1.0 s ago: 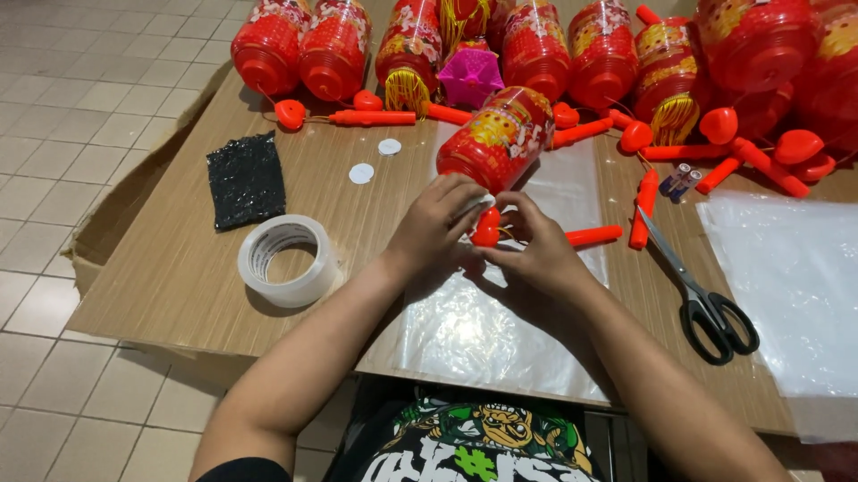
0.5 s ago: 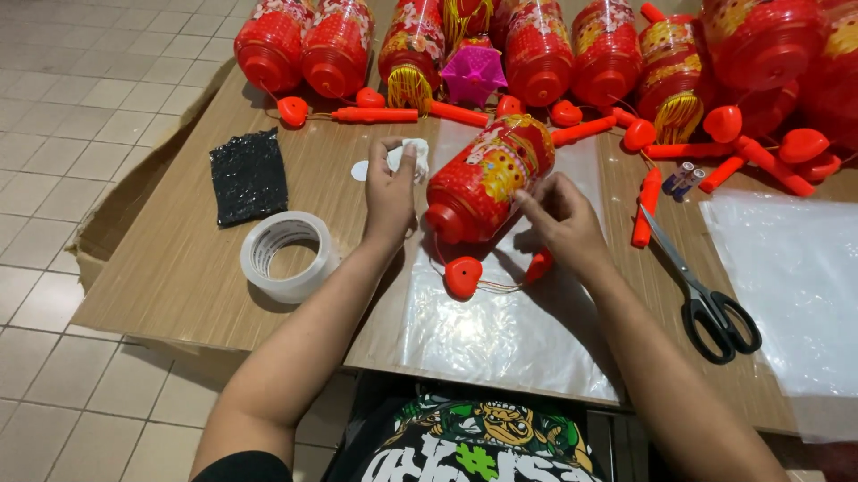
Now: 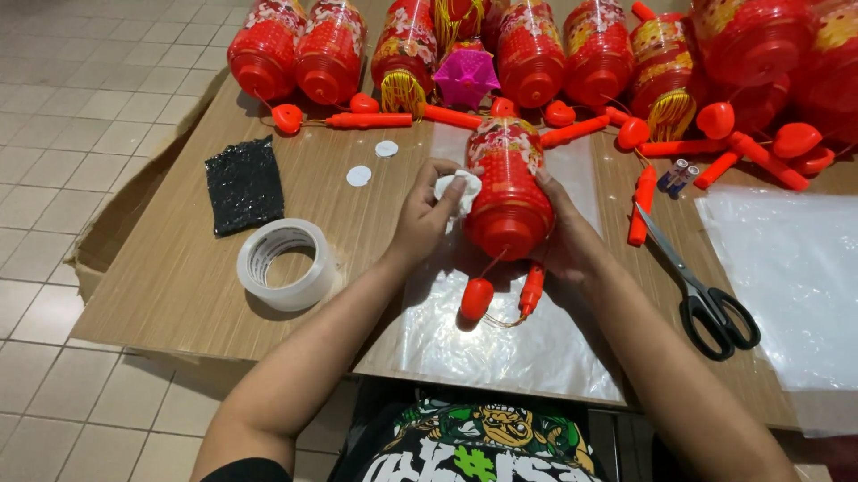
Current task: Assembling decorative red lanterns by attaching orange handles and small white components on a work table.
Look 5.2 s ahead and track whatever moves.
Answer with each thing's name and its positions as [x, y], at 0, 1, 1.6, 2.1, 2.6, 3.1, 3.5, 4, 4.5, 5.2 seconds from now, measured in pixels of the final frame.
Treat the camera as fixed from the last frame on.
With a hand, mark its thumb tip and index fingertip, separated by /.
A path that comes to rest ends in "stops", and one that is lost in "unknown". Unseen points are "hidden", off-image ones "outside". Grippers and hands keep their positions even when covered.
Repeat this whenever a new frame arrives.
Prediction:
red patterned lantern with heart charm and handle: [507, 186] [515, 174] [532, 166] [538, 160] [522, 169] [503, 165] [493, 169] [478, 172] [519, 177] [505, 187]
crumpled white wipe: [459, 190] [495, 208] [491, 211] [492, 213] [493, 215] [457, 195] [439, 188] [416, 182] [461, 216] [465, 193]
left hand: [463, 185]/[464, 177] [490, 216]/[494, 198] [492, 228]/[493, 217] [516, 267]/[518, 250] [496, 233]/[493, 214] [462, 188]/[458, 181] [444, 179]/[440, 176] [416, 175]/[415, 178] [459, 210]/[457, 204] [459, 197]/[466, 182]
right hand: [539, 161]/[513, 185] [545, 166]/[500, 179] [574, 156]/[528, 174] [588, 148]/[538, 161] [553, 166]/[526, 172] [507, 206]/[543, 150] [506, 260]/[546, 150] [496, 244]/[533, 150] [492, 249]/[553, 138] [487, 244]/[530, 148]

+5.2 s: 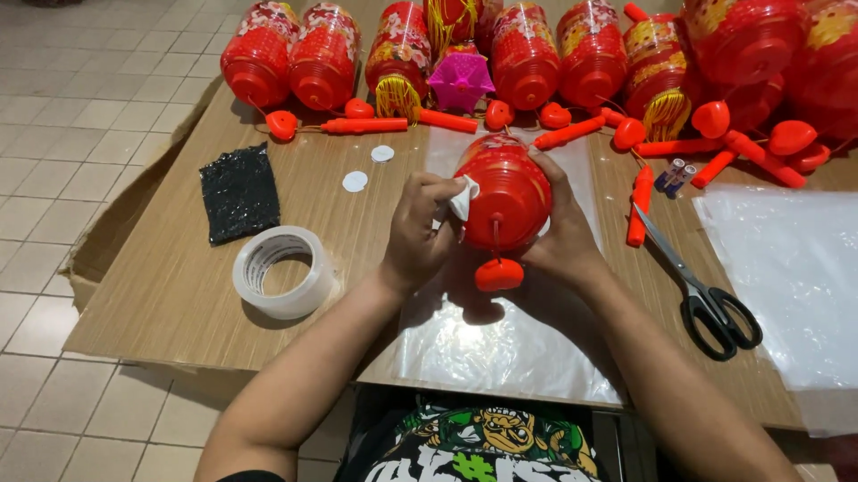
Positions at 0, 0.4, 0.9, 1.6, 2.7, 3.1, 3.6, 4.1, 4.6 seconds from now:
red patterned lantern with heart charm and handle: [503, 191] [494, 197] [495, 193] [503, 187] [520, 178] [525, 173] [505, 185] [508, 187] [527, 170]
crumpled white wipe: [463, 198] [464, 194] [457, 189] [475, 207] [472, 212] [486, 225] [470, 213] [472, 204] [470, 204]
left hand: [457, 203]/[464, 188] [455, 197]/[472, 181] [450, 193]/[462, 177] [470, 209]/[480, 197] [480, 212]/[477, 202] [487, 234]/[490, 217] [469, 213]/[475, 202] [465, 211]/[482, 192] [479, 205]/[480, 192]
right hand: [486, 250]/[527, 153] [492, 255]/[504, 170] [491, 244]/[513, 162] [490, 235]/[533, 151] [499, 225]/[559, 139] [504, 219]/[559, 136] [497, 231]/[530, 150] [504, 236]/[521, 158] [508, 217]/[570, 132]

